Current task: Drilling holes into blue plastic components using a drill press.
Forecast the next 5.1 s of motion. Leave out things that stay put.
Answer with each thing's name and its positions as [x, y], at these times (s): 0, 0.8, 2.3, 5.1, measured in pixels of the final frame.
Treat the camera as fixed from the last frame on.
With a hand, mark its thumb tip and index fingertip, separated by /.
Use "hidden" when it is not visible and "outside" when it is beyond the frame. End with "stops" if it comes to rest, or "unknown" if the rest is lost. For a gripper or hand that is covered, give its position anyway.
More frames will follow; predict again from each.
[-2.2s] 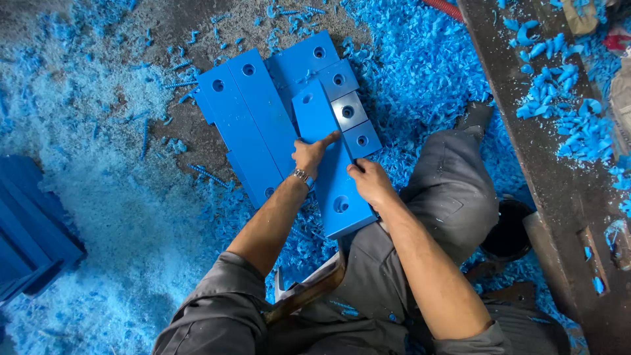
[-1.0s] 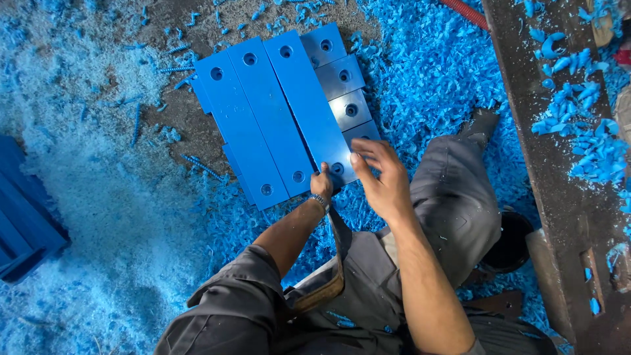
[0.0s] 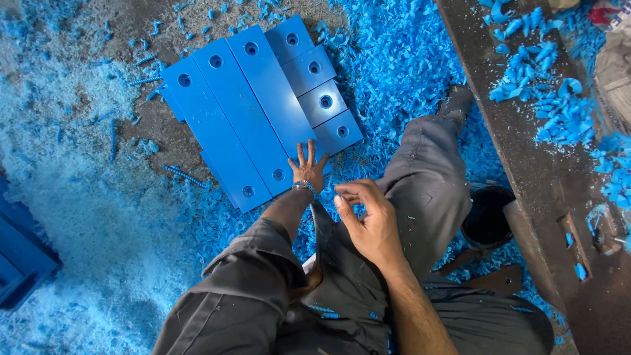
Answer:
blue plastic plate with two holes: [279, 104] [509, 293] stops
blue plastic plate with two holes: hidden outside outside [563, 273]
left hand: [318, 179]/[328, 153] [586, 335]/[600, 322] outside [532, 293]/[625, 255]
right hand: [338, 199]/[341, 187] outside outside outside

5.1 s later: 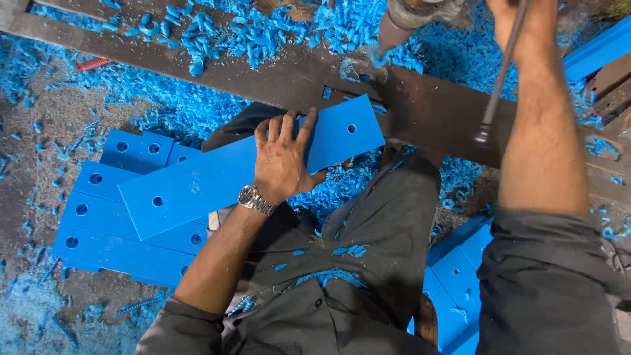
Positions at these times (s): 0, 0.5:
blue plastic plate with two holes: [254, 166] [283, 141]
metal drill press feed lever: [505, 67] [518, 36]
left hand: [322, 177]/[311, 108] [346, 141]/[329, 75]
right hand: outside [506, 54]/[489, 77]

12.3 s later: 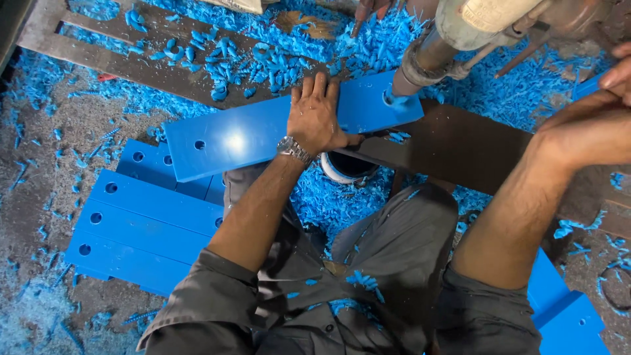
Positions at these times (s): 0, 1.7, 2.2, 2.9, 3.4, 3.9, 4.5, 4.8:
blue plastic plate with two holes: [296, 122] [294, 121] [300, 118] [293, 123] [291, 175] [303, 187] [321, 219] [321, 219]
metal drill press feed lever: [609, 44] [592, 58] [564, 65] [526, 74] [524, 83] [524, 83] [524, 83] hidden
left hand: [358, 142]/[333, 80] [356, 141]/[331, 77] [358, 139]/[332, 72] [357, 141]/[330, 79] [341, 196]/[354, 149] [345, 232]/[367, 169] [371, 259]/[383, 194] [370, 258]/[383, 194]
right hand: outside/[616, 79] [619, 116]/[604, 112] unknown

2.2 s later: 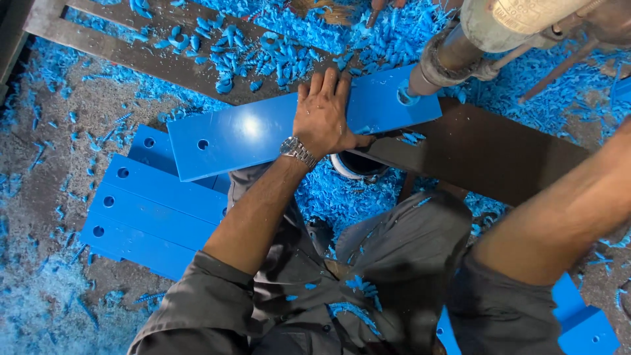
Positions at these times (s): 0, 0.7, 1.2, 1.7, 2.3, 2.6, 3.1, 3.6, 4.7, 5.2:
blue plastic plate with two holes: [306, 121] [299, 127] [294, 184] [307, 197] [324, 229] stops
metal drill press feed lever: [603, 75] [558, 84] [556, 95] [556, 95] [556, 95] hidden hidden hidden hidden hidden
left hand: [367, 145]/[342, 74] [365, 148]/[339, 81] [347, 206]/[362, 159] [349, 243]/[375, 182] [375, 272]/[391, 207] [374, 271]/[390, 206] [375, 271]/[389, 206] stops

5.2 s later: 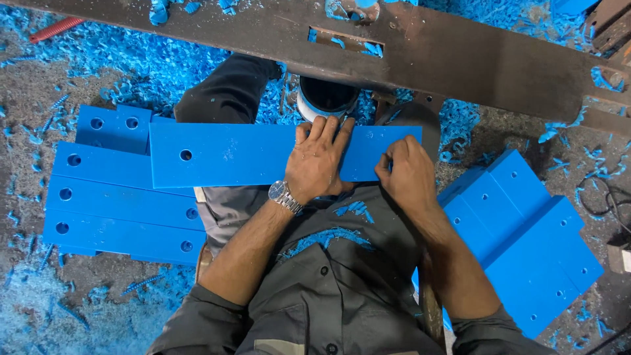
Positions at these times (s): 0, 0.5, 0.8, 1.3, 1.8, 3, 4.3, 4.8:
blue plastic plate with two holes: [288, 155] [288, 154] [288, 154] [291, 155] [288, 155] [295, 154] [341, 112] [243, 121]
left hand: [348, 187]/[349, 117] [348, 189]/[350, 117] [349, 188]/[350, 116] [350, 189]/[353, 118] [348, 188]/[350, 116] [359, 187]/[366, 129] [290, 126]/[263, 98] [280, 130]/[257, 81]
right hand: [383, 161]/[394, 154] [416, 146]/[425, 144] [398, 162]/[406, 157] [427, 144]/[436, 142] [426, 130]/[428, 135] [389, 137]/[398, 130] [369, 129]/[368, 118] [296, 108]/[287, 110]

